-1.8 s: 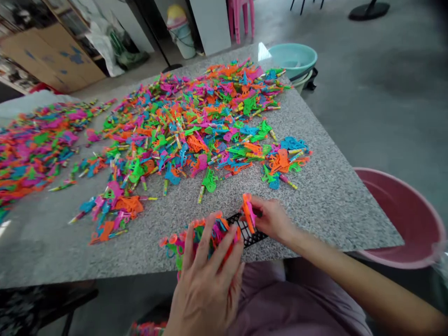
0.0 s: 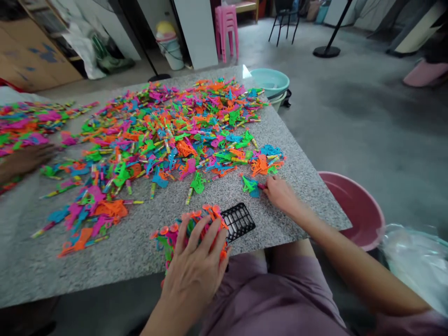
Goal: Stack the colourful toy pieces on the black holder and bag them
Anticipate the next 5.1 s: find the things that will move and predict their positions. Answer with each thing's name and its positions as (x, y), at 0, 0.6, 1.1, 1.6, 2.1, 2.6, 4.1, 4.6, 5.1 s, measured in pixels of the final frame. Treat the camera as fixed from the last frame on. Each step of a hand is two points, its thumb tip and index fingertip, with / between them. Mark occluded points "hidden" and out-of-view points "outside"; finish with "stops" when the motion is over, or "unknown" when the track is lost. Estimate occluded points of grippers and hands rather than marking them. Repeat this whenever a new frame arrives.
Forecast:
green and blue toy pieces: (251, 186) (248, 217) hidden hidden hidden hidden hidden hidden hidden
orange toy pieces: (260, 166) (260, 166) (260, 166) (259, 165) (257, 188) (227, 211) hidden hidden hidden
orange and green toy pieces: (275, 167) (275, 167) (275, 167) (275, 167) (275, 167) (275, 167) (261, 193) (234, 220) hidden
left hand: (226, 246)/(229, 230) (226, 247)/(230, 229) (228, 242)/(235, 219) (226, 241)/(232, 221) (222, 241)/(232, 226) (222, 242)/(230, 224) (227, 241)/(232, 233) (233, 241)/(239, 217) (223, 238)/(234, 221)
right hand: (266, 187)/(266, 188) (234, 240)/(236, 239) (234, 237)/(227, 233) (275, 164)/(268, 165) (251, 206)/(253, 203) (224, 212)/(219, 209) (261, 209)/(256, 206) (234, 238)/(228, 233) (277, 162)/(271, 162)

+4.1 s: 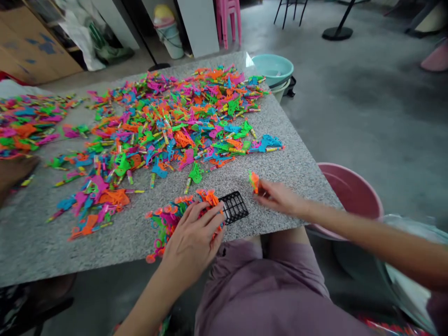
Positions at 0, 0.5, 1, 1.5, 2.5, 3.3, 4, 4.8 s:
orange and green toy pieces: (255, 184) (229, 210) hidden hidden hidden hidden hidden hidden
pink and blue toy pieces: (258, 147) (258, 147) (261, 146) (246, 180) (220, 202) hidden hidden hidden
blue toy pieces: (272, 142) (272, 142) (272, 142) (272, 142) (272, 142) (272, 142) (279, 156) (236, 203)
left hand: (220, 228)/(226, 220) (225, 228)/(232, 206) (216, 225)/(227, 209) (214, 226)/(229, 208) (217, 224)/(230, 210) (219, 221)/(228, 213) (220, 220)/(228, 208) (224, 223)/(228, 210)
right hand: (256, 199)/(251, 196) (229, 226)/(224, 222) (274, 154)/(268, 153) (246, 197)/(247, 195) (220, 199)/(215, 196) unknown

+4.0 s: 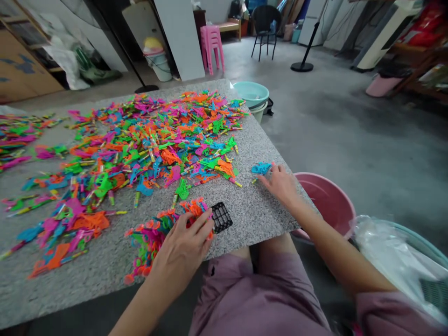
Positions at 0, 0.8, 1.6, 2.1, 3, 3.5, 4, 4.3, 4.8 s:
blue toy pieces: (261, 169) (224, 216) hidden hidden hidden hidden hidden hidden hidden
orange toy pieces: (225, 168) (225, 168) (225, 168) (226, 162) (240, 181) (204, 200) (198, 203) (200, 205) hidden
left hand: (207, 235)/(215, 222) (211, 238)/(215, 224) (207, 234)/(214, 215) (208, 240)/(214, 223) (206, 239)/(213, 221) (201, 240)/(212, 224) (202, 237)/(209, 222) (202, 238)/(205, 221) (203, 233)/(206, 217)
right hand: (262, 175)/(269, 169) (218, 233)/(219, 230) (229, 206)/(220, 199) (233, 161)/(226, 160) (244, 196)/(244, 193) (211, 215)/(206, 214) (203, 211)/(200, 210) (203, 211)/(199, 211) (215, 199)/(215, 187)

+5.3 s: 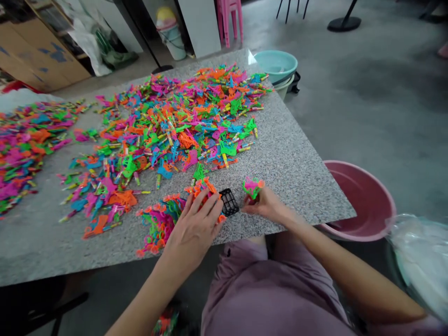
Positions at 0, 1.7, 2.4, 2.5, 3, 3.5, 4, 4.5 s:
green and blue toy pieces: (228, 149) (225, 192) hidden hidden hidden hidden hidden hidden
green toy pieces: hidden (227, 150) (227, 150) (228, 148) (242, 195) (222, 209) hidden hidden
green toy pieces: hidden hidden hidden hidden hidden hidden (247, 150) (255, 161)
right hand: (244, 207)/(247, 202) (226, 198)/(219, 194) (228, 173)/(220, 169) (242, 154)/(233, 151) (233, 210)/(232, 210) (228, 214)/(223, 211) (255, 164)/(247, 166) (262, 164)/(260, 165)

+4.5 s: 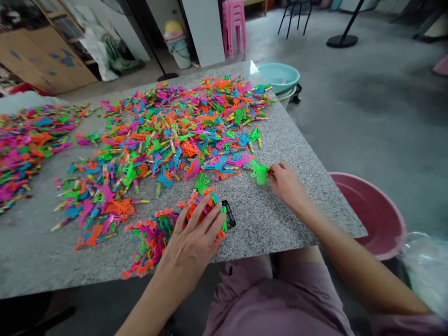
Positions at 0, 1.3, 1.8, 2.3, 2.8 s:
pink and blue toy pieces: (242, 161) (242, 161) (245, 164) (236, 208) hidden

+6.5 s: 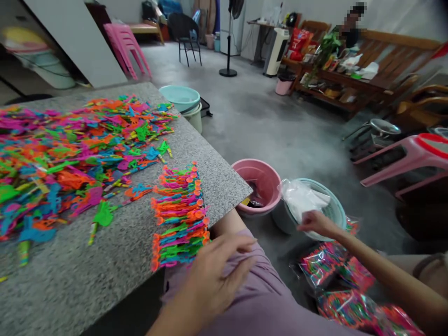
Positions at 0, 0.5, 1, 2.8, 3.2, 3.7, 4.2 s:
clear plastic bag: hidden (239, 214) (193, 130) (190, 208) (179, 209) (182, 205) (190, 214)
left hand: (252, 255)/(255, 242) (226, 190)/(229, 200) (157, 138)/(152, 145) (177, 253)/(179, 251) (157, 262)/(164, 259) (156, 266)/(156, 257) (177, 285)/(181, 285)
right hand: (297, 226)/(306, 229) (252, 195)/(262, 199) (221, 141)/(230, 146) (216, 237)/(217, 240) (213, 217)/(208, 219) (213, 219)/(219, 229) (230, 228)/(227, 229)

